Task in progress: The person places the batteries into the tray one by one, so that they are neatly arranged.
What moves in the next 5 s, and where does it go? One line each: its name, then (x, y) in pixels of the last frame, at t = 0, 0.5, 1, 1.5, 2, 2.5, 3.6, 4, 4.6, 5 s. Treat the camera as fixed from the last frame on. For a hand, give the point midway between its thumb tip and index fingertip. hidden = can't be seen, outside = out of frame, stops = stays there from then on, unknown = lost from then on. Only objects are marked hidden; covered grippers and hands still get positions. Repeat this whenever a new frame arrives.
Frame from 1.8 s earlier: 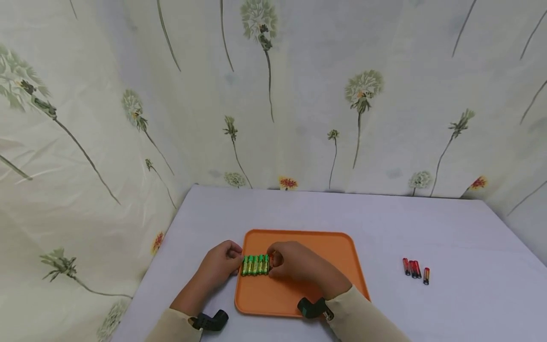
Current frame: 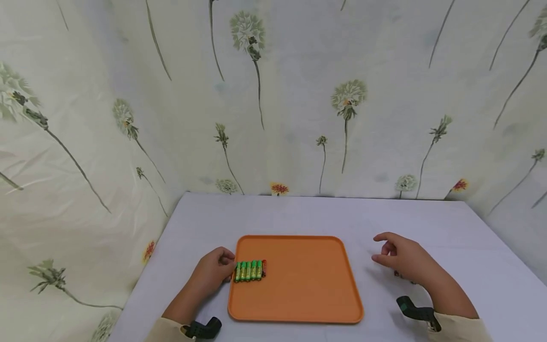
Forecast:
red and black battery: (413, 274) (413, 274) (413, 274) (413, 274) (413, 273) (413, 271) (400, 260) (384, 254) (351, 249) (331, 247)
right hand: (377, 247) (408, 262) (409, 269) (411, 271) (410, 270) (412, 268) (399, 258) (385, 254) (355, 249) (336, 247)

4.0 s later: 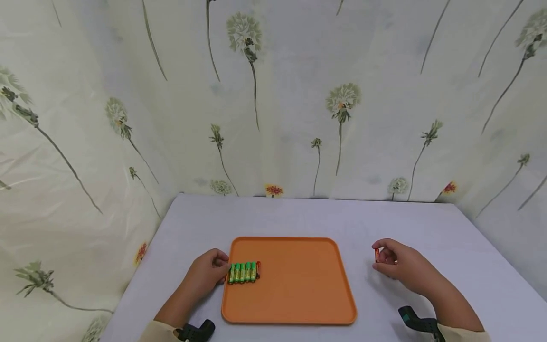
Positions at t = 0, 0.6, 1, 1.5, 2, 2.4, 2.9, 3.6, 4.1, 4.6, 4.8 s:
red and black battery: (377, 255) (345, 250) (325, 248) (307, 247) (286, 254) (272, 262) (265, 267) (262, 269) (263, 268) stops
right hand: (378, 255) (348, 250) (331, 248) (312, 247) (293, 253) (279, 263) (272, 266) (269, 268) (270, 266) (275, 263) (278, 261)

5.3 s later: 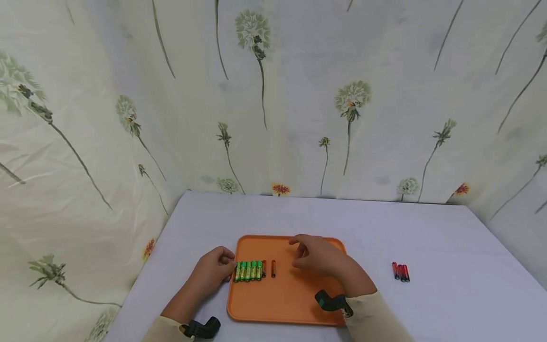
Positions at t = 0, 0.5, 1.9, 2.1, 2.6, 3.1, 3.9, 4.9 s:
red and black battery: (406, 273) (406, 273) (406, 273) (406, 273) (406, 274) (406, 274) (407, 274) (375, 250)
right hand: (300, 252) (332, 249) (403, 266) (403, 269) (405, 270) (406, 270) (407, 271) (376, 249)

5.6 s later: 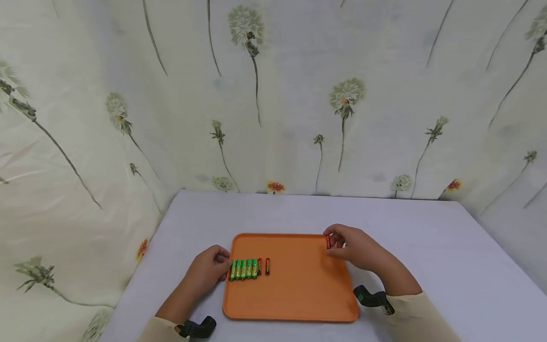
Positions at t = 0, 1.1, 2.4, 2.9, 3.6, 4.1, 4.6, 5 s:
red and black battery: (328, 241) (284, 254) (267, 265) stops
right hand: (335, 242) (291, 255) (274, 264) (275, 261) (279, 262) (288, 259) (314, 250) (334, 250)

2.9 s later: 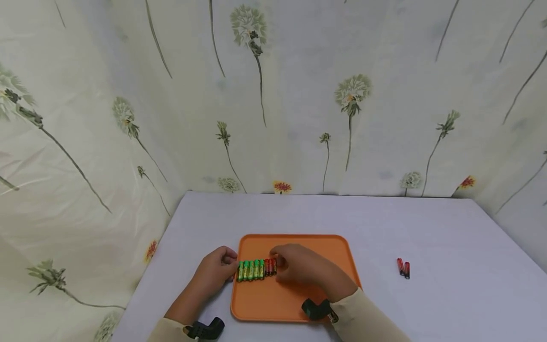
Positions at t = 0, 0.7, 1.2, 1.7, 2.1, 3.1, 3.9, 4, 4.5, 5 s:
right hand: (282, 263) (286, 263) (295, 260) (321, 251) (343, 251) (398, 255) (408, 269) stops

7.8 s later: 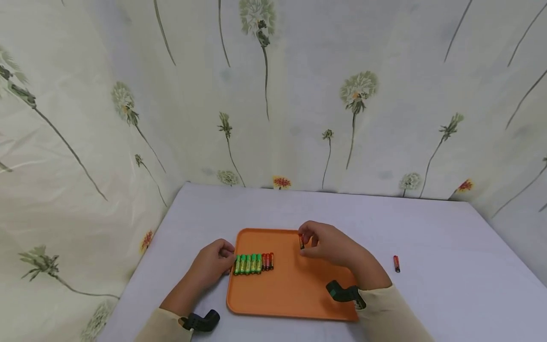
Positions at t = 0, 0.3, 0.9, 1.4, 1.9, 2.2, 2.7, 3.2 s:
red and black battery: (302, 240) (289, 247) (275, 258) stops
right hand: (308, 242) (297, 247) (282, 258) stops

